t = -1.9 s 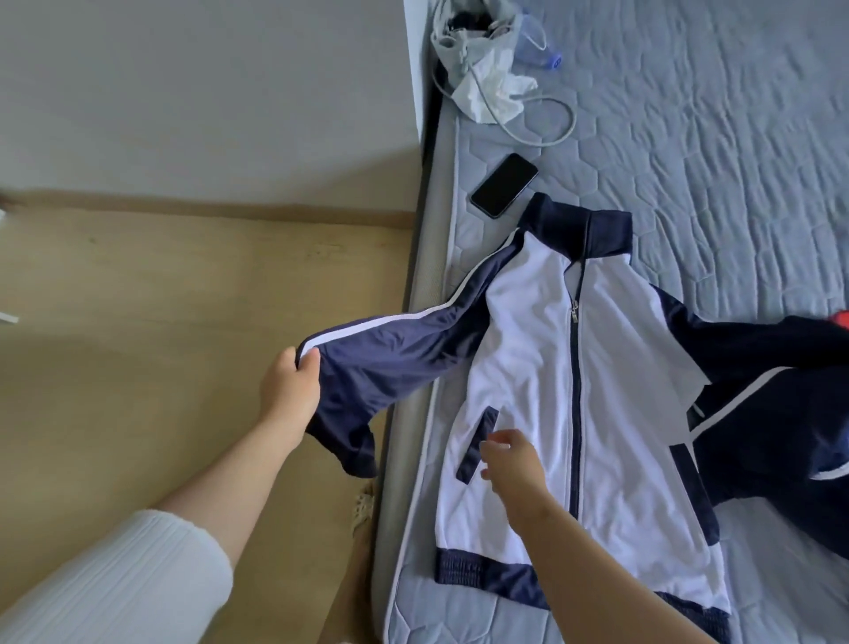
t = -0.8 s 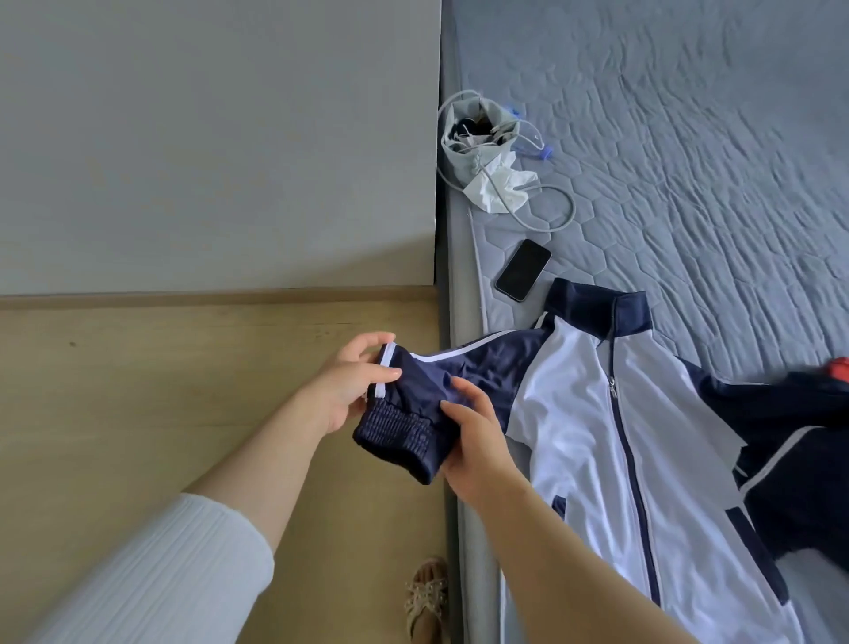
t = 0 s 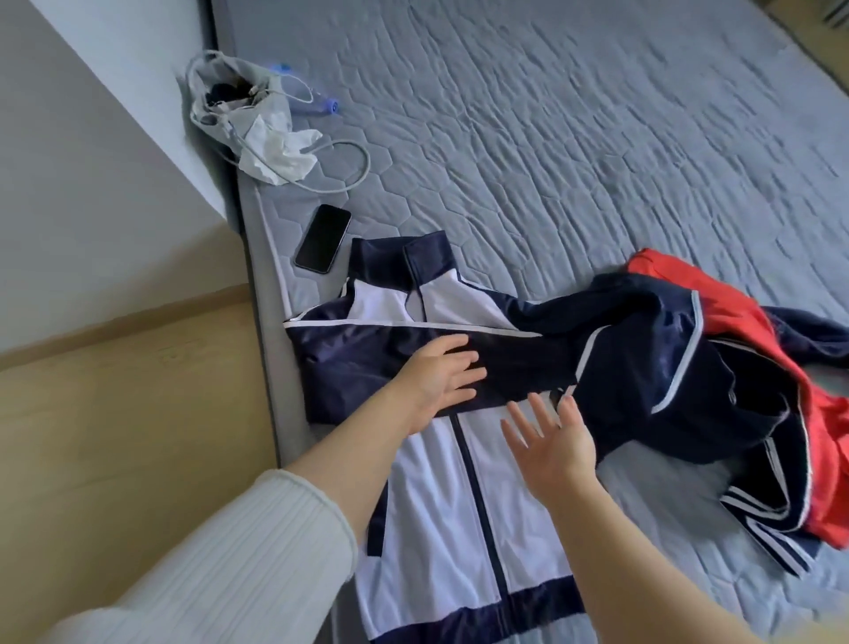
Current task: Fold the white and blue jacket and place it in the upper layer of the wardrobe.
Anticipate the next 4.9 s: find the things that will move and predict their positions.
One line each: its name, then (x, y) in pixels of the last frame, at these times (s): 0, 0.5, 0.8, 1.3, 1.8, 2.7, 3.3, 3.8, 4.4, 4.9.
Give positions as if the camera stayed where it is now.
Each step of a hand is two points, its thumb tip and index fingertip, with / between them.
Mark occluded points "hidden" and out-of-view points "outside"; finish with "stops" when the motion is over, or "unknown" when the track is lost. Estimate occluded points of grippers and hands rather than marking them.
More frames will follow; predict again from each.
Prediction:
white and navy zip jacket: (458, 432) (458, 432) (456, 420) (453, 420) (405, 417) (398, 394) (393, 404) (397, 402) (403, 398) (400, 414)
left hand: (467, 356)/(470, 337) (295, 390)/(283, 371) (316, 371)/(303, 363) (338, 355)/(331, 351) (290, 366)/(247, 350) (285, 310)/(280, 294) (463, 390)/(462, 362) (483, 374)/(481, 360) (387, 403)/(389, 405) (374, 388)/(384, 376)
right hand: (557, 400)/(556, 388) (384, 450)/(379, 445) (334, 438)/(371, 409) (343, 421)/(342, 424) (341, 428)/(342, 424) (388, 380)/(388, 373) (587, 391)/(625, 380) (591, 385)/(595, 391) (442, 408)/(437, 417) (474, 386)/(470, 382)

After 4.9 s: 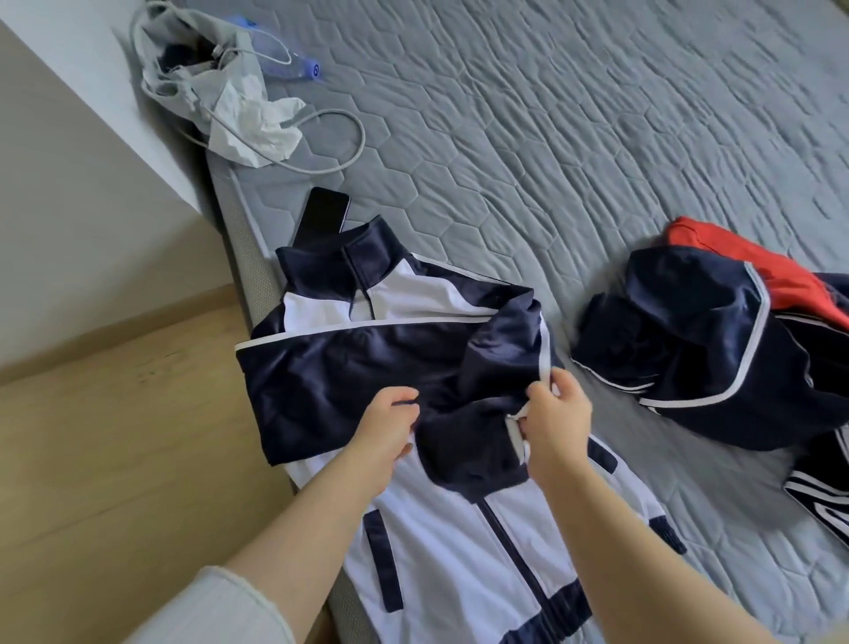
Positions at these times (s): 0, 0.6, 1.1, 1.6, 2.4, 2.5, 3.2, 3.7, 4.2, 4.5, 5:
white and navy zip jacket: (431, 425) (428, 415) (416, 400) (428, 407) (424, 406) (422, 406) (423, 399) (422, 404) (411, 398) (389, 395) (398, 396)
left hand: (412, 405)/(422, 391) (412, 391)/(400, 394) (375, 370)/(380, 377) (429, 328)/(433, 309) (426, 308)/(420, 308) (425, 305)/(415, 289) (489, 301)/(464, 305) (430, 325)/(415, 301) (347, 409)/(315, 417) (298, 426)/(303, 408) (277, 396)/(285, 395)
right hand: (534, 395)/(532, 392) (493, 424)/(482, 402) (489, 326)/(494, 335) (518, 337)/(517, 341) (504, 327)/(501, 322) (500, 331)/(491, 322) (499, 328)/(485, 324) (484, 347)/(479, 353) (381, 416)/(381, 412) (354, 403)/(342, 406) (404, 409)/(399, 410)

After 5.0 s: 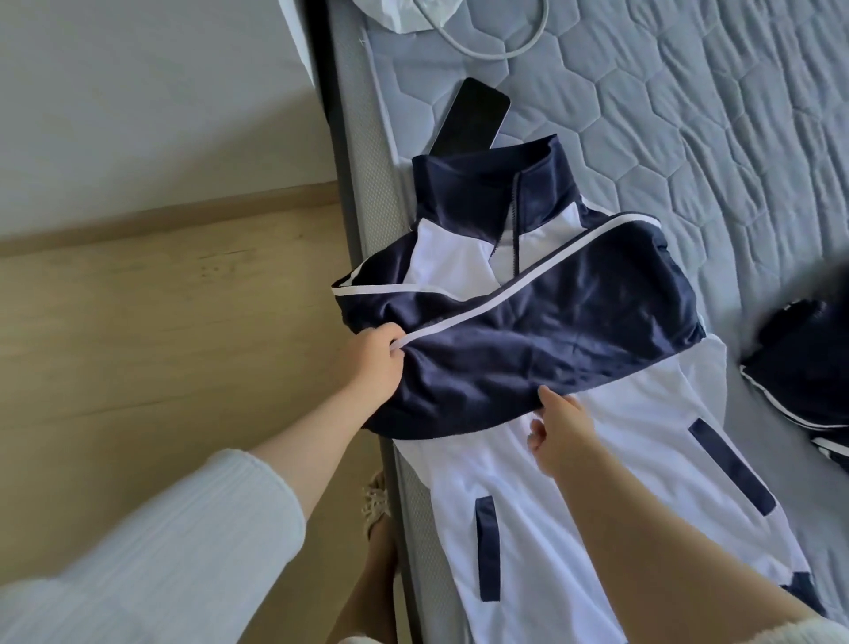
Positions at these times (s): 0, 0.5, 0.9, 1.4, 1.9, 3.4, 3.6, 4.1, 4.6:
white and navy zip jacket: (544, 378) (564, 412) (580, 434) (572, 451) (560, 485) (606, 474) (567, 439) (552, 411) (621, 493)
left hand: (393, 343)/(402, 344) (439, 424)/(431, 369) (571, 634)/(556, 594) outside outside (483, 500)/(477, 428) (450, 539)/(416, 493) (426, 522)/(375, 518) outside
right hand: (538, 391)/(539, 394) (588, 447)/(588, 436) (654, 632)/(618, 579) outside/(616, 600) outside (683, 490)/(663, 415) (620, 540)/(627, 528) (562, 521)/(560, 516) (718, 558)/(712, 537)

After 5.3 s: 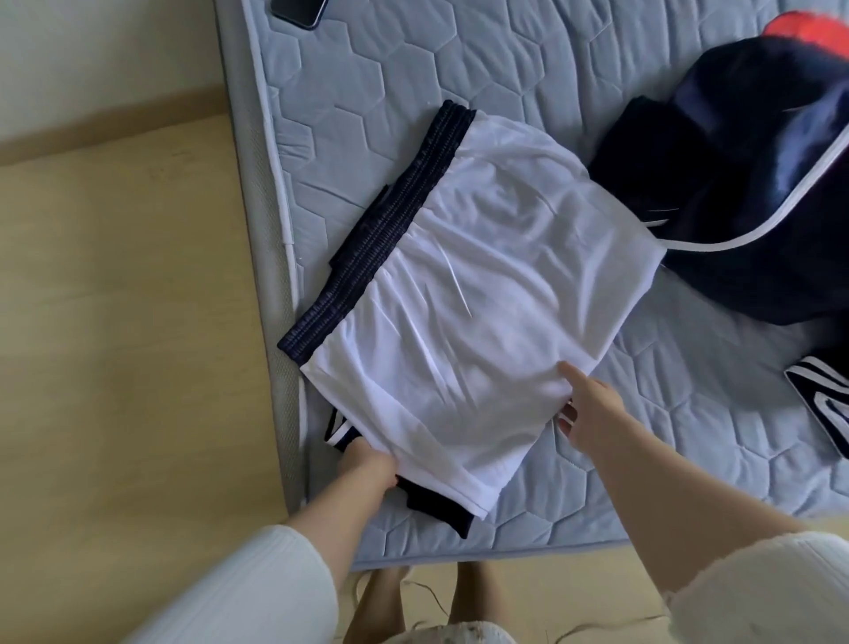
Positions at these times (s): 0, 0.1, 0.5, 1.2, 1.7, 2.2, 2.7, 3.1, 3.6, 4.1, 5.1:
white and navy zip jacket: (471, 312) (469, 312) (483, 316) (479, 325) (473, 352) (453, 409) (435, 331) (443, 413) (452, 407) (440, 420) hidden
left hand: (389, 458)/(387, 455) (381, 437)/(356, 437) (404, 253)/(338, 218) (385, 320)/(389, 307) (366, 378)/(377, 354) (326, 476)/(315, 454) (282, 345)/(288, 322) (330, 468)/(308, 414) (368, 390)/(307, 379) (359, 414)/(336, 417) unknown
right hand: (552, 364)/(558, 374) (551, 366)/(558, 377) (550, 362)/(555, 368) (566, 362)/(557, 365) (604, 394)/(597, 388) (540, 460)/(541, 470) (590, 378)/(597, 335) (557, 508)/(553, 485) (529, 384)/(549, 389) (508, 395)/(526, 395) unknown

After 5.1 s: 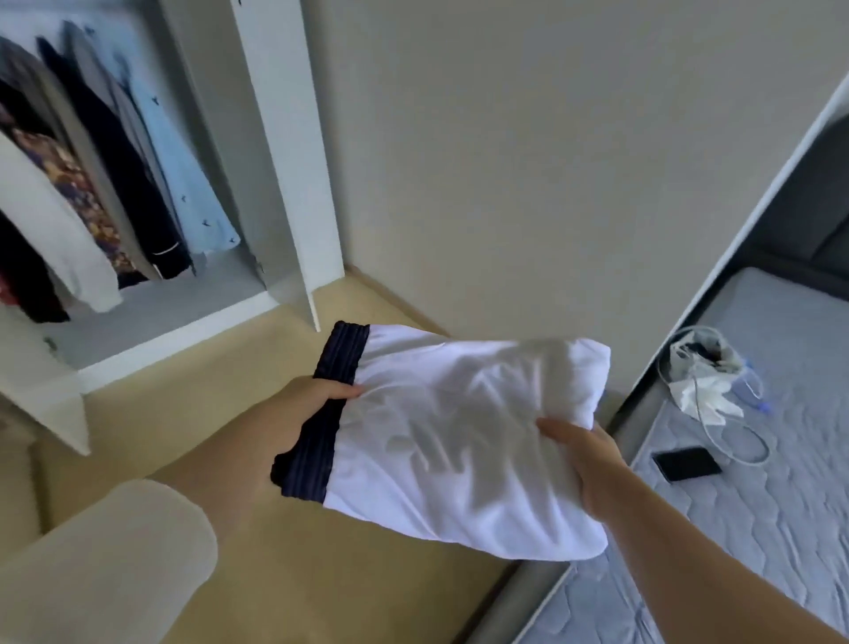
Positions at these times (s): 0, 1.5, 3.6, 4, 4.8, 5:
white and navy zip jacket: (451, 438) (40, 16) outside outside outside outside
left hand: (371, 393)/(361, 400) outside outside outside outside outside
right hand: (537, 422)/(548, 414) (106, 6)/(108, 12) outside outside outside outside

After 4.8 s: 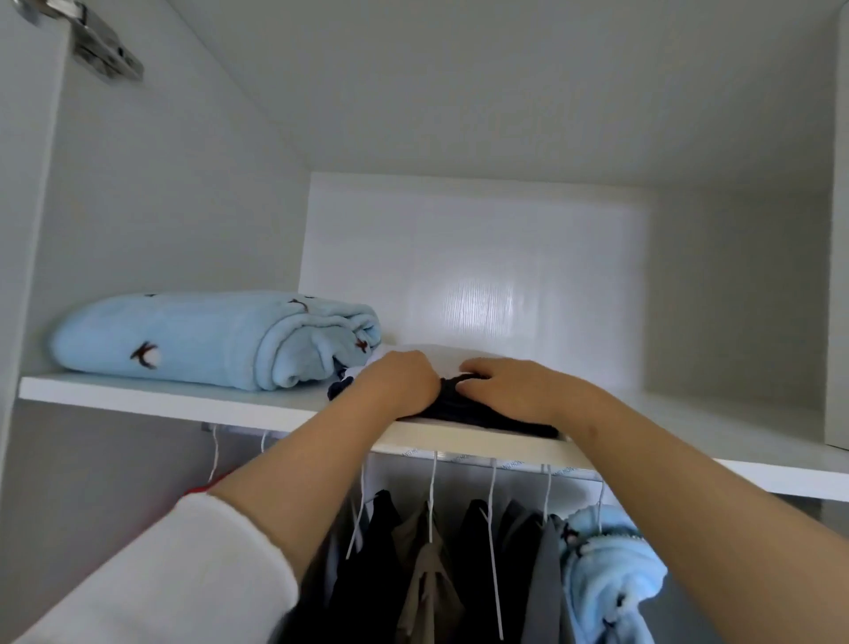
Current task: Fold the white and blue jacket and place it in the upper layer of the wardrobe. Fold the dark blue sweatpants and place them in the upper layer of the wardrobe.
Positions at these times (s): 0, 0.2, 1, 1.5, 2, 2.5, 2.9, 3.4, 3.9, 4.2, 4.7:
white and navy zip jacket: (448, 385) (429, 381) (400, 380) (374, 390) (372, 421) hidden hidden hidden hidden hidden hidden
left hand: (417, 368)/(416, 377) (384, 362)/(384, 377) (379, 370)/(390, 378) (361, 392)/(363, 397) outside unknown
right hand: (452, 380)/(449, 364) (431, 375)/(431, 362) (430, 374)/(437, 370) (431, 422)/(450, 379) outside unknown

